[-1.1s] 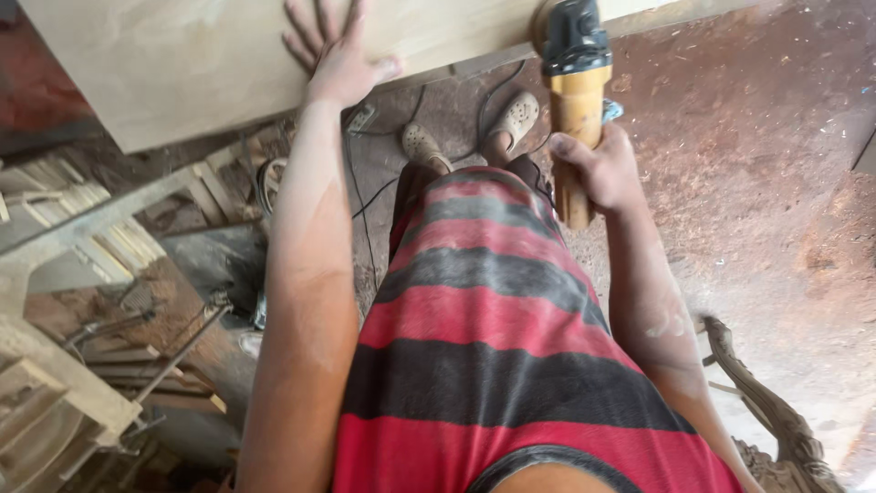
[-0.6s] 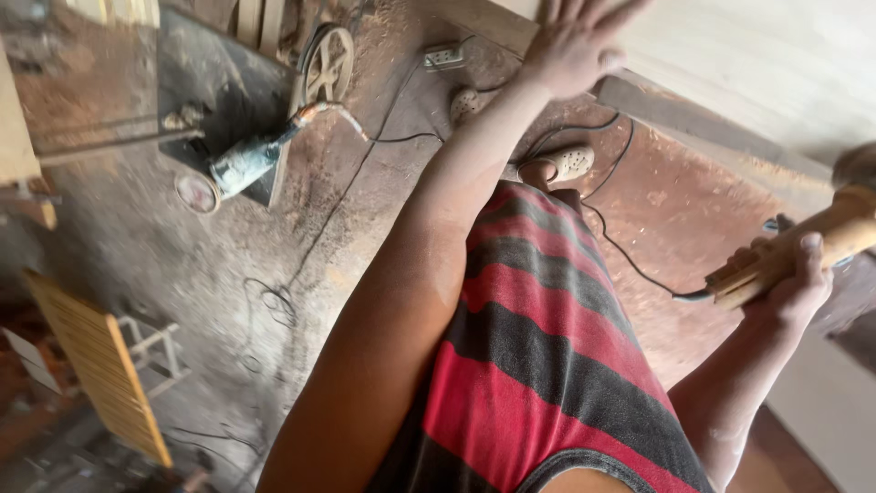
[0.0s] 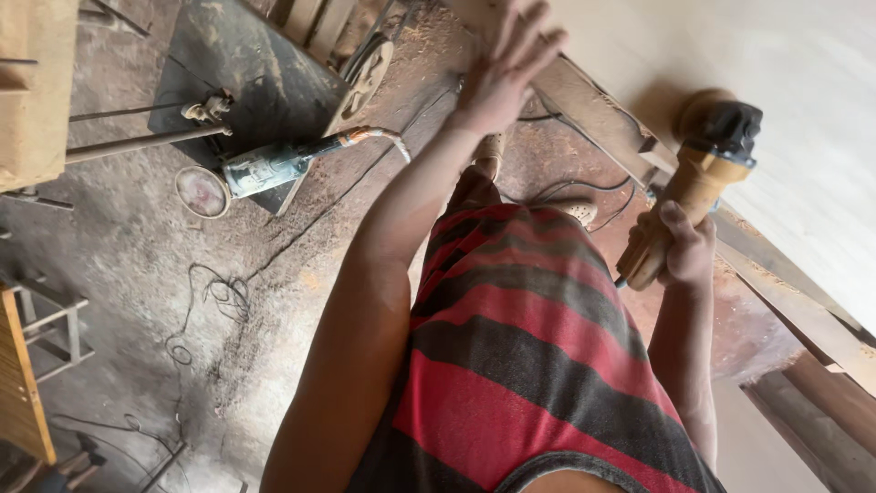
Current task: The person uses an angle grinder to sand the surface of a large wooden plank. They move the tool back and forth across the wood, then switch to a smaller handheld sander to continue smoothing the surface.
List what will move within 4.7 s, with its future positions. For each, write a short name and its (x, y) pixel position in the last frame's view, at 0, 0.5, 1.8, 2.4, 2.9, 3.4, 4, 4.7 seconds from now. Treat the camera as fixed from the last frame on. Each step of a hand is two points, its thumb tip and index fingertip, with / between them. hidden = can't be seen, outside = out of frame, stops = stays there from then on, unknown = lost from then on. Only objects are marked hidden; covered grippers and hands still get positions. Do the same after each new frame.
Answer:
yellow angle grinder: (695, 185) (533, 85) (536, 86) (601, 95) (631, 109) (640, 114) (634, 141) (571, 46)
small blue cloth: (678, 169) (561, 77) (567, 77) (562, 95) (582, 100) (594, 105) (587, 110) (618, 201)
left hand: (524, 73)/(560, 33) (396, 147)/(386, 124) (468, 149)/(472, 125) (548, 218)/(570, 181) (583, 210)/(615, 198) (595, 220)/(570, 158) (578, 217)/(606, 182) (575, 64)/(571, 52)
right hand: (666, 206)/(659, 191) (522, 105)/(521, 103) (508, 113)/(524, 100) (573, 130)/(559, 101) (617, 133)/(596, 113) (607, 142)/(598, 112) (583, 167)/(589, 116) (585, 214)/(600, 199)

